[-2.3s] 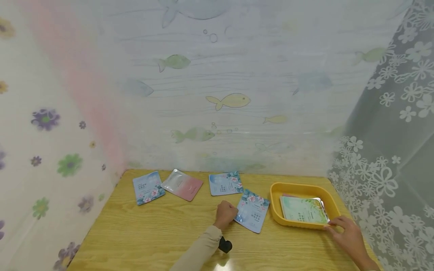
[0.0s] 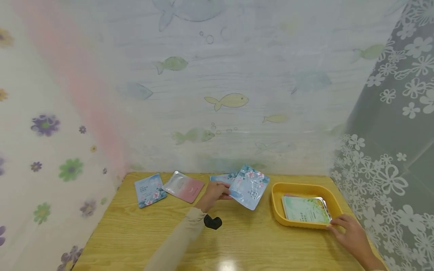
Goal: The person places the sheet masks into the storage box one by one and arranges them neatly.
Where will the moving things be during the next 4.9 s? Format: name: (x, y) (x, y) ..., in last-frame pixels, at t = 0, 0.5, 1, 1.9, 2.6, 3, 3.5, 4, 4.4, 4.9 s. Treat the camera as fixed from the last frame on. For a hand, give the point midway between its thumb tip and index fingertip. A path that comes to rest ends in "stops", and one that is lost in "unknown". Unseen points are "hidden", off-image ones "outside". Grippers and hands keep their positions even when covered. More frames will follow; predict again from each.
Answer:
blue floral sheet mask packet: (249, 187) (244, 194) (242, 198) (232, 210) (243, 201) (254, 198) (272, 194) (291, 196) (302, 200) (305, 209)
left hand: (229, 188) (236, 188) (237, 191) (215, 202) (223, 196) (233, 191) (249, 188) (268, 187) (280, 188) (287, 194)

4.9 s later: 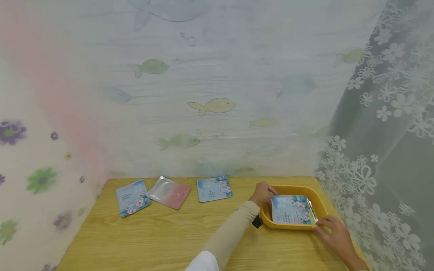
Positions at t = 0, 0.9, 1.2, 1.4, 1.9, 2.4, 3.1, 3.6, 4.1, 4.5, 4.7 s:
left hand: (272, 195) (265, 187) (251, 179) (240, 174) (216, 171) (203, 174) (195, 182) (196, 186) (197, 188) stops
right hand: (312, 228) (310, 226) (308, 225) stops

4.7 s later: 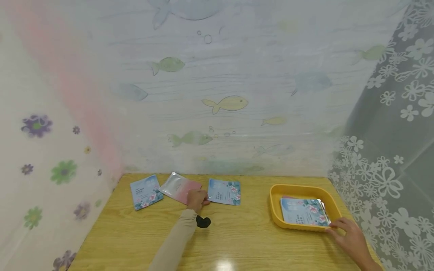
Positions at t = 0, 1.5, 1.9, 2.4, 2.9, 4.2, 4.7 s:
blue floral sheet mask packet: (224, 192) (244, 188) (246, 189) (254, 189) (271, 196) (306, 209) (307, 210)
left hand: (206, 196) (226, 187) (227, 188) (236, 188) (255, 193) (286, 208) (286, 213)

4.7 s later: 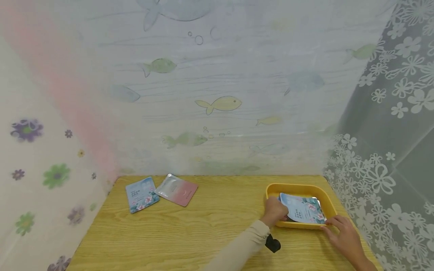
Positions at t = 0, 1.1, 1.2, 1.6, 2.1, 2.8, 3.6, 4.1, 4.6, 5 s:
pink and silver sheet mask packet: (177, 190) (177, 190) (177, 190) (177, 190) (177, 190) (177, 190) (177, 188) (181, 188) (185, 189) (191, 190)
left hand: (282, 212) (243, 188) (237, 187) (218, 185) (194, 184) (163, 186) (156, 186) (162, 187) (167, 190) (172, 189)

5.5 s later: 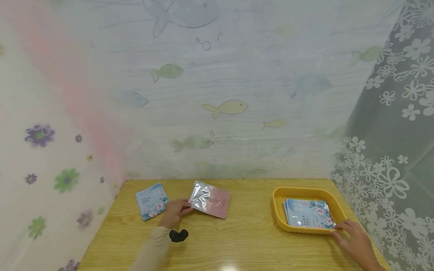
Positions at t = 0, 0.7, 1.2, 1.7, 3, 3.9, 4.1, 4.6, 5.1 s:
pink and silver sheet mask packet: (209, 199) (225, 200) (229, 206) (231, 210) (262, 193) (295, 197) (299, 198) (309, 206) (313, 212)
left hand: (188, 201) (208, 201) (210, 209) (209, 213) (240, 199) (274, 202) (280, 203) (290, 208) (292, 213)

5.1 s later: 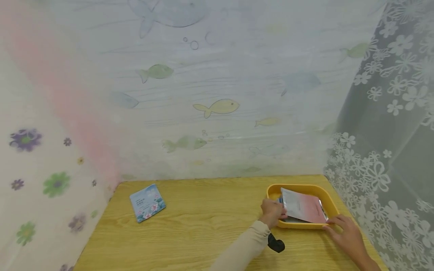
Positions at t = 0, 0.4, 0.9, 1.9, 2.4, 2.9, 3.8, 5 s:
left hand: (283, 208) (286, 212) (274, 204) (225, 189) (204, 190) (185, 191) (149, 194) (136, 218)

